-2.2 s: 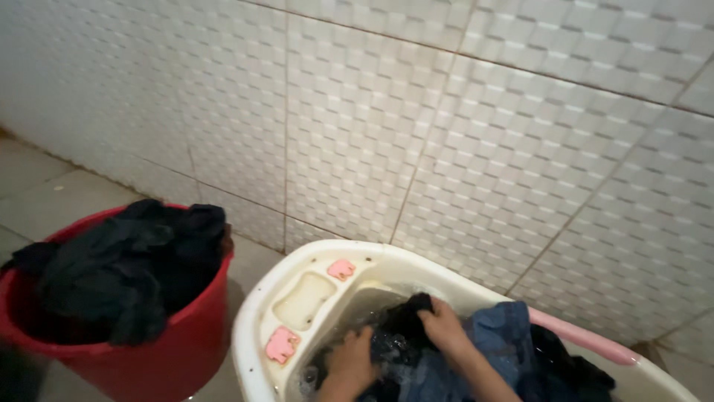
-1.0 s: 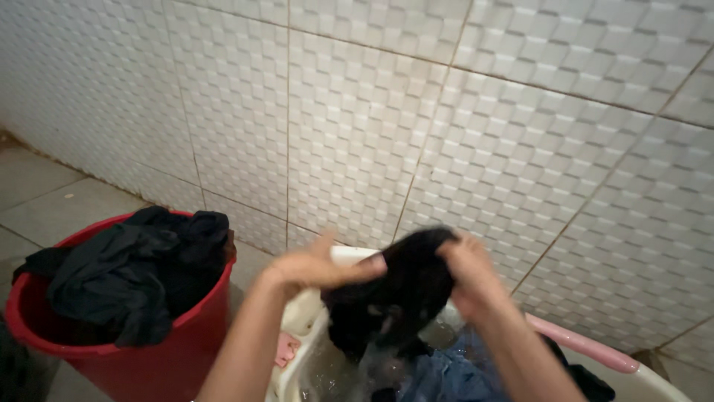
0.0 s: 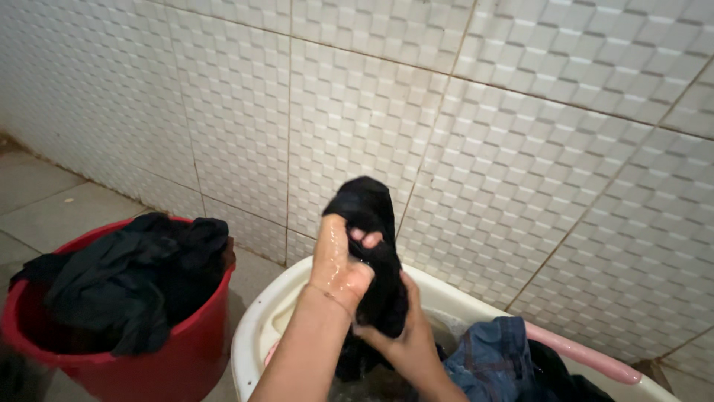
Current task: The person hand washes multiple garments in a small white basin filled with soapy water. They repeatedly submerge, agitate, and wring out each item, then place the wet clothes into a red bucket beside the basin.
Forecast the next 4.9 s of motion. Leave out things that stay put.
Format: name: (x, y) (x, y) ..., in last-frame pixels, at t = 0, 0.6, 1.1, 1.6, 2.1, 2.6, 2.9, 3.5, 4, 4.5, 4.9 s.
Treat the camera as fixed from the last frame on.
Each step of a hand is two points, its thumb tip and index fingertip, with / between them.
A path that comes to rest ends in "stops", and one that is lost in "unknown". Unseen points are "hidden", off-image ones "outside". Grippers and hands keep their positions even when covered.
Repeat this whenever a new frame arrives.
black garment: (371, 251) (367, 224) (336, 287) (335, 254) (402, 227) (384, 242) (353, 212) (328, 224) (275, 205) (133, 238) (124, 241)
left hand: (361, 202)/(349, 216) (359, 266)/(373, 277) (323, 245)/(324, 245) (318, 222)/(328, 221) (308, 268)/(351, 282) (347, 248)/(333, 209) (382, 227)/(338, 194) (317, 204)/(307, 201) (251, 176)/(266, 175) (162, 236)/(138, 214) (248, 248)/(231, 220)
right hand: (362, 328)/(395, 273) (391, 187)/(385, 173) (357, 319)/(351, 306) (372, 222)/(339, 215) (434, 201)/(414, 189) (426, 213)/(399, 215) (415, 187)/(368, 189) (353, 194)/(352, 203) (301, 169)/(302, 178) (149, 247)/(159, 210) (341, 282)/(358, 257)

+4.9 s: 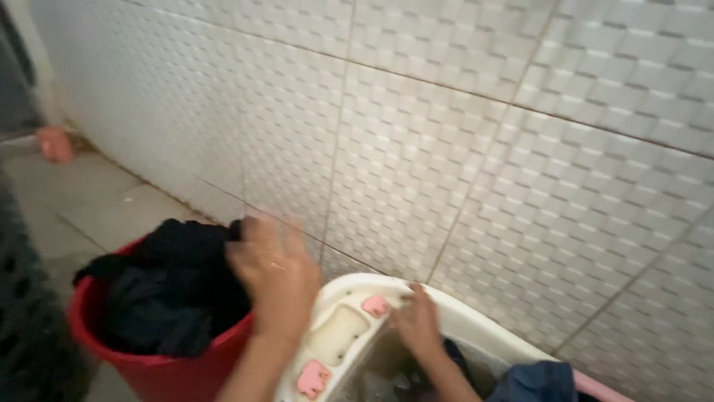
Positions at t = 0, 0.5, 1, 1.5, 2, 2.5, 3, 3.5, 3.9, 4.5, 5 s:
dusty pink printed garment: hidden hidden (425, 389) (408, 335) (401, 257) (404, 304) (404, 296) (406, 248) (369, 273) (188, 251) (212, 234)
left hand: (306, 266)/(292, 236) outside/(437, 394) (404, 348)/(414, 353) (377, 244)/(394, 242) (359, 238)/(384, 257) (350, 263)/(393, 261) (394, 240)/(393, 244) (444, 245)/(412, 225) (371, 247)/(359, 253) (186, 243)/(189, 225) (293, 243)/(277, 208)
right hand: (388, 307)/(406, 282) (449, 350)/(449, 347) (439, 334)/(450, 320) (398, 361)/(389, 349) (425, 223)/(412, 204) (416, 254)/(426, 239) (437, 283)/(419, 276) (441, 244)/(413, 241) (395, 260)/(395, 282) (196, 260)/(211, 229) (388, 316)/(402, 293)

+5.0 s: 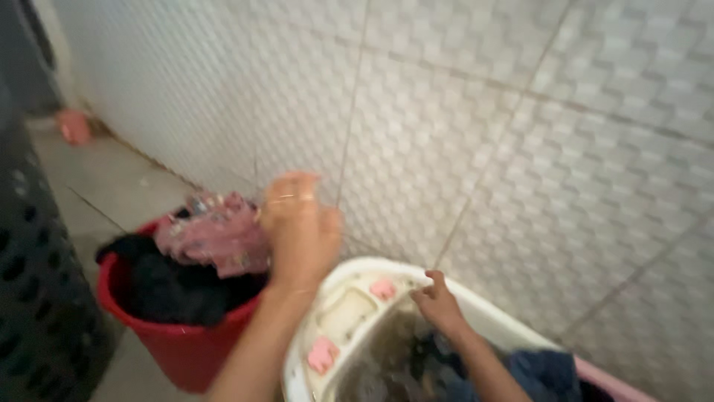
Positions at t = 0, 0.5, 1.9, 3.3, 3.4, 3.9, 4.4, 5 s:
beige floral garment: hidden hidden (544, 222) (593, 197) (596, 215) (669, 270) (696, 277) (577, 140)
left hand: (326, 215)/(312, 181) (463, 375)/(438, 328) outside/(526, 20) (594, 145)/(628, 146) (622, 162)/(631, 162) (667, 343)/(696, 188) outside/(704, 267) (577, 176)/(558, 135)
right hand: (412, 292)/(427, 271) (458, 320)/(461, 324) (602, 187)/(604, 157) outside/(639, 189) outside/(663, 192) outside outside outside/(680, 65)

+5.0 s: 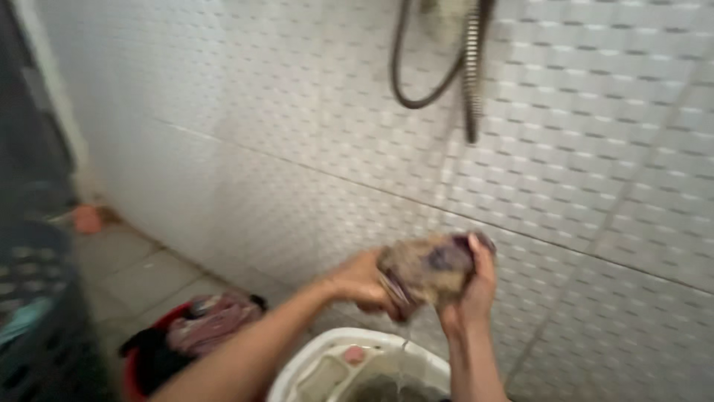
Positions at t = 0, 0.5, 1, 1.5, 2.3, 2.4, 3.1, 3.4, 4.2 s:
beige floral garment: (430, 270) (198, 360) (181, 340) (215, 339) (218, 351) stops
thin black garment: hidden hidden hidden outside outside outside (470, 280) (471, 347) (499, 334)
left hand: (399, 314)/(403, 279) (198, 390)/(187, 320) (224, 328)/(219, 287) (260, 350)/(242, 303) outside (444, 392)/(444, 392) (459, 199)/(473, 202) (413, 309)/(423, 322) (487, 303)/(458, 282)
right hand: (470, 244)/(458, 240) (213, 361)/(235, 326) (274, 368)/(297, 337) outside outside outside (464, 330)/(454, 326) (502, 313)/(488, 306) (513, 299)/(497, 300)

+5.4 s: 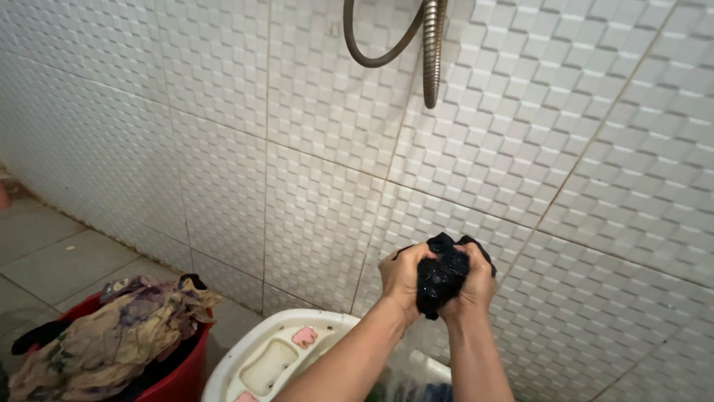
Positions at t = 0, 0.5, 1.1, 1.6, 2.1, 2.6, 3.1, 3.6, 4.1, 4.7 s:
thin black garment: (442, 274) (231, 204) (173, 294) (156, 320) stops
small black cloth: hidden hidden hidden hidden outside outside (516, 348) (414, 327) (415, 309) (376, 289)
left hand: (428, 250)/(431, 254) (193, 211)/(172, 181) (137, 307)/(117, 297) outside outside outside/(371, 400) outside/(476, 342) (390, 321)/(393, 308) (419, 346)/(406, 271) (374, 275)/(379, 284)
right hand: (463, 247)/(460, 249) (236, 209)/(257, 186) (145, 337)/(164, 289) (448, 397)/(452, 400) outside outside (565, 303)/(553, 308) (456, 318)/(433, 334) (434, 282)/(410, 290) (390, 278)/(390, 289)

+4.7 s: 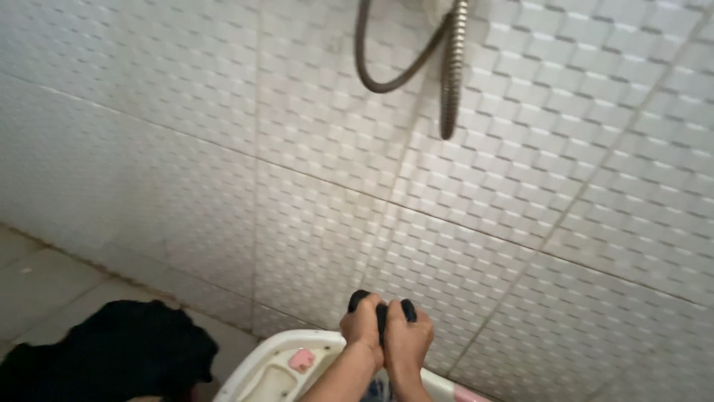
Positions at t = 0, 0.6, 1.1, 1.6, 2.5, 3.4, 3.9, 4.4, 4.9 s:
small black cloth: (382, 310) (185, 334) (143, 341) stops
navy blue garment: hidden hidden hidden outside outside (459, 391) (491, 349) (471, 336) (477, 382)
left hand: (379, 296)/(382, 304) (109, 337)/(98, 305) (196, 308)/(200, 271) outside (501, 334)/(499, 331) (330, 385)/(323, 372) (413, 344)/(404, 339) (441, 287)/(453, 280) (442, 382)/(421, 370)
right hand: (397, 299)/(395, 310) (95, 369)/(132, 321) (327, 328)/(356, 298) outside outside/(459, 392) (488, 366)/(488, 349) (573, 356)/(542, 328) (520, 367)/(445, 348) (534, 371)/(496, 353)

